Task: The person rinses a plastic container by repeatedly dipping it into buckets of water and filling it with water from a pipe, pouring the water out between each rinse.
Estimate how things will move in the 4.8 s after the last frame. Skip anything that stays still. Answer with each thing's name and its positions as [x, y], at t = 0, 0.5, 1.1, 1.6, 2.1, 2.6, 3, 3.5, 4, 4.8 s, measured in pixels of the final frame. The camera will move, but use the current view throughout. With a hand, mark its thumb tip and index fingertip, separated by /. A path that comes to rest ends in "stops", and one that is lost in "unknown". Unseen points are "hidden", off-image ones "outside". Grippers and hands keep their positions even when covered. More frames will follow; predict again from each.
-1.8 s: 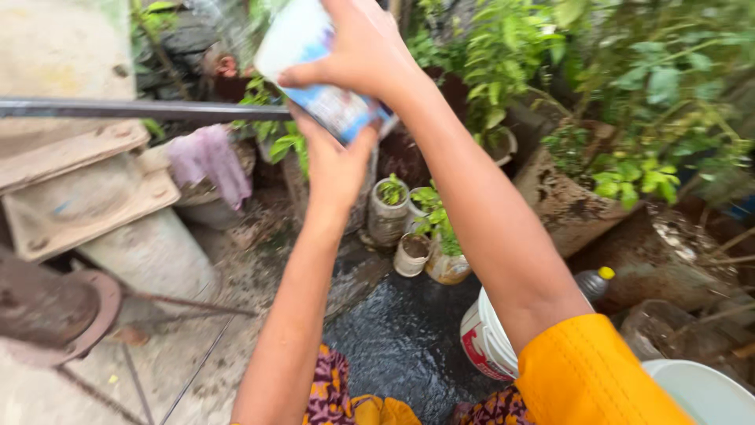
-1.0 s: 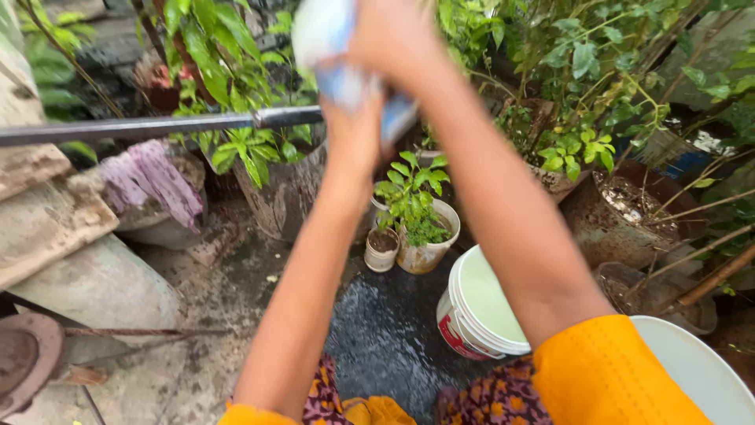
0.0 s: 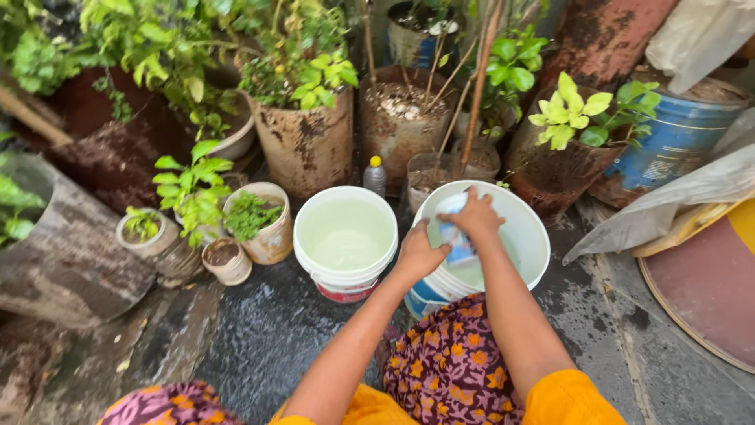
small blue and white plastic tub: [460, 229] [466, 238] [433, 59] [147, 150] [186, 0] [288, 148] [449, 195] [460, 249] [478, 184] [203, 34]
left hand: [449, 246]/[424, 217] [457, 246]/[433, 218] [408, 185]/[318, 67] [180, 179]/[122, 157] [181, 166]/[53, 101] [297, 179]/[254, 137] [404, 211]/[379, 162] [454, 266]/[441, 223] [477, 228]/[437, 181] [240, 81]/[187, 60]
right hand: [438, 220]/[474, 188] [449, 234]/[472, 203] [401, 121]/[525, 11] [101, 144]/[103, 67] outside [262, 142]/[280, 86] [432, 177]/[473, 155] [444, 233]/[468, 226] [470, 170]/[502, 152] [164, 15]/outside

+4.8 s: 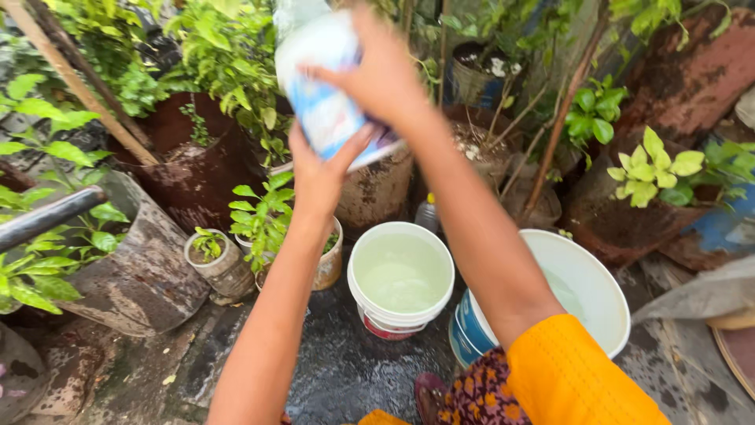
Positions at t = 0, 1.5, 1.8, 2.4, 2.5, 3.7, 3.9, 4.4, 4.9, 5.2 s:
small blue and white plastic tub: [337, 92] [532, 207] [554, 279] [557, 290] [572, 279] [560, 300] [544, 319] [560, 289] [639, 268] outside
left hand: [369, 139]/[312, 111] [540, 244]/[492, 197] [568, 299]/[529, 275] [552, 310]/[513, 270] [567, 303]/[526, 255] [558, 301]/[536, 269] [545, 331]/[531, 295] [564, 312]/[525, 261] [642, 326]/[598, 235] outside
right hand: [310, 76]/[352, 25] [527, 191]/[568, 162] [551, 258]/[580, 254] [545, 279]/[571, 257] [565, 267]/[600, 243] [541, 286]/[574, 267] [528, 301]/[551, 284] [560, 270]/[585, 263] [637, 254]/[707, 230] outside

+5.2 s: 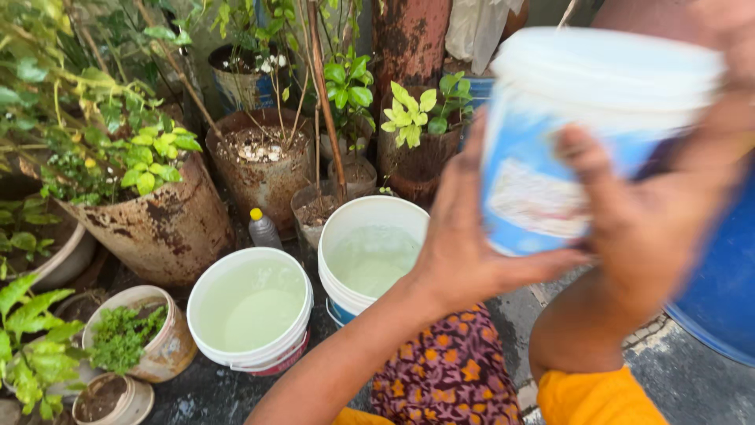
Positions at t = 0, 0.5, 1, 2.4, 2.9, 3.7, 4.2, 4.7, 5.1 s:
small blue and white plastic tub: [584, 142] [391, 169] [394, 98] [405, 47] [302, 160] [226, 192] [377, 231] [371, 254] [378, 233]
left hand: [570, 261]/[462, 120] [411, 195]/[372, 172] [419, 114]/[391, 107] [409, 138]/[303, 50] [340, 199]/[257, 153] [260, 208]/[189, 202] [396, 252]/[349, 231] [395, 278]/[357, 256] [397, 259]/[354, 227]
right hand: [571, 135]/[667, 65] [374, 155]/[389, 123] [371, 79]/[388, 38] unknown

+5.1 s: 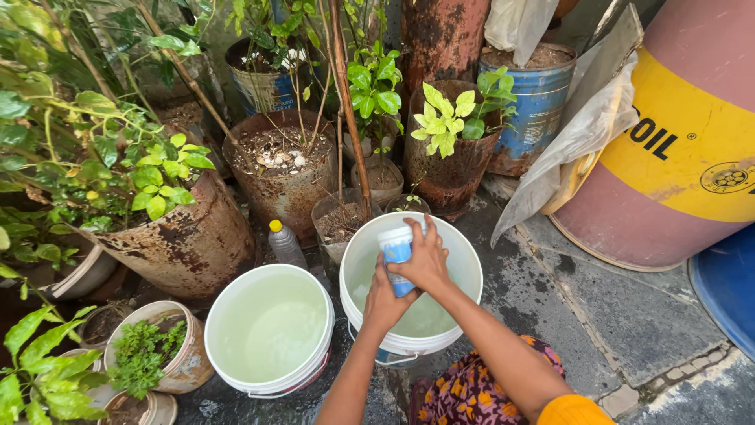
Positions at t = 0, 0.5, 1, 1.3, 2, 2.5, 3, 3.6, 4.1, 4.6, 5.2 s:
small blue and white plastic tub: [402, 260] [404, 223] [150, 70] [302, 203] [411, 287] [425, 220] [368, 45] [422, 268] [418, 286] [464, 197] [411, 201]
left hand: [423, 290]/[377, 251] [434, 278]/[357, 216] [212, 96]/[138, 66] [337, 230]/[274, 217] [421, 313]/[383, 273] [446, 279]/[385, 224] [410, 81]/[350, 57] [434, 296]/[393, 271] [423, 308]/[389, 282] [464, 280]/[409, 215] [422, 247]/[392, 218]
right hand: [389, 269]/[407, 220] [390, 249]/[433, 178] [137, 101]/[132, 17] [293, 221]/[296, 147] [400, 296]/[402, 254] [411, 242]/[460, 186] [347, 76]/[370, 9] [404, 264]/[426, 223] [403, 302]/[401, 253] [435, 218]/[506, 155] [398, 207]/[413, 150]

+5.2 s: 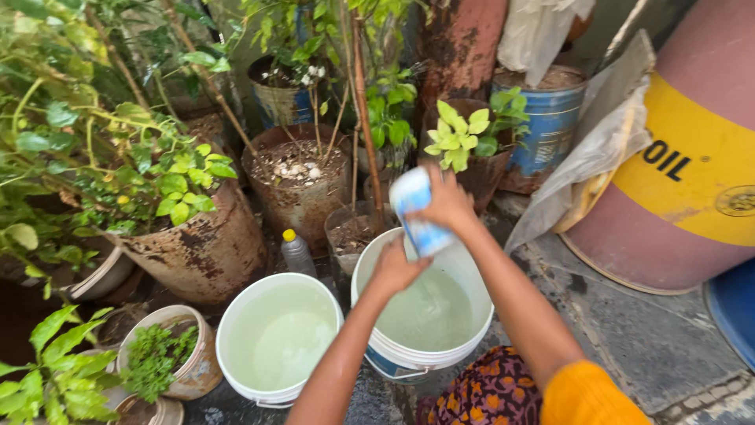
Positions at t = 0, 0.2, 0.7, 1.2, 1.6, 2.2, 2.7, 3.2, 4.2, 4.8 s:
small blue and white plastic tub: [422, 213] [429, 260] [416, 283] [450, 199] [419, 77] [221, 184] [84, 137] [368, 259] [426, 287] [433, 227]
left hand: [433, 259]/[403, 229] [430, 302]/[400, 270] [418, 305]/[381, 273] [457, 297]/[390, 231] [385, 187]/[297, 116] [271, 245]/[198, 207] [161, 220]/[83, 193] [367, 299]/[346, 277] [421, 320]/[390, 277] [438, 310]/[371, 244]
right hand: [409, 218]/[425, 162] [411, 265]/[422, 216] [406, 294]/[409, 247] [416, 229]/[501, 170] [355, 113]/[441, 37] [208, 214]/[232, 135] [84, 167]/[97, 59] [354, 270]/[359, 207] [409, 289]/[431, 248] [416, 249]/[485, 175]

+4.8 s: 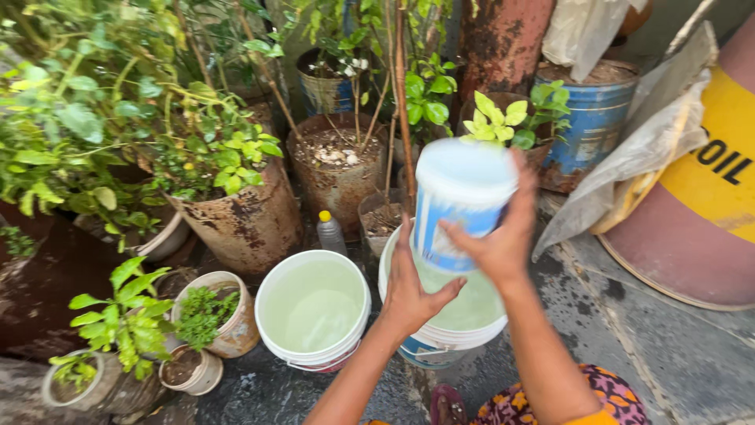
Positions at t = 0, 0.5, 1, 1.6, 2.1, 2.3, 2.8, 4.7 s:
small blue and white plastic tub: [462, 203] [263, 164] [364, 115] [364, 220] [443, 281] [442, 281] [416, 202] outside
left hand: [461, 282]/[402, 216] [289, 224]/[235, 188] [309, 261]/[259, 207] [356, 276]/[333, 245] [435, 294]/[420, 262] [435, 300]/[422, 267] [423, 262]/[366, 202] outside
right hand: [444, 222]/[517, 154] [243, 172]/[257, 79] [320, 142]/[391, 42] [351, 221]/[361, 162] [422, 272]/[437, 240] [423, 272]/[435, 246] [404, 215]/[448, 158] unknown

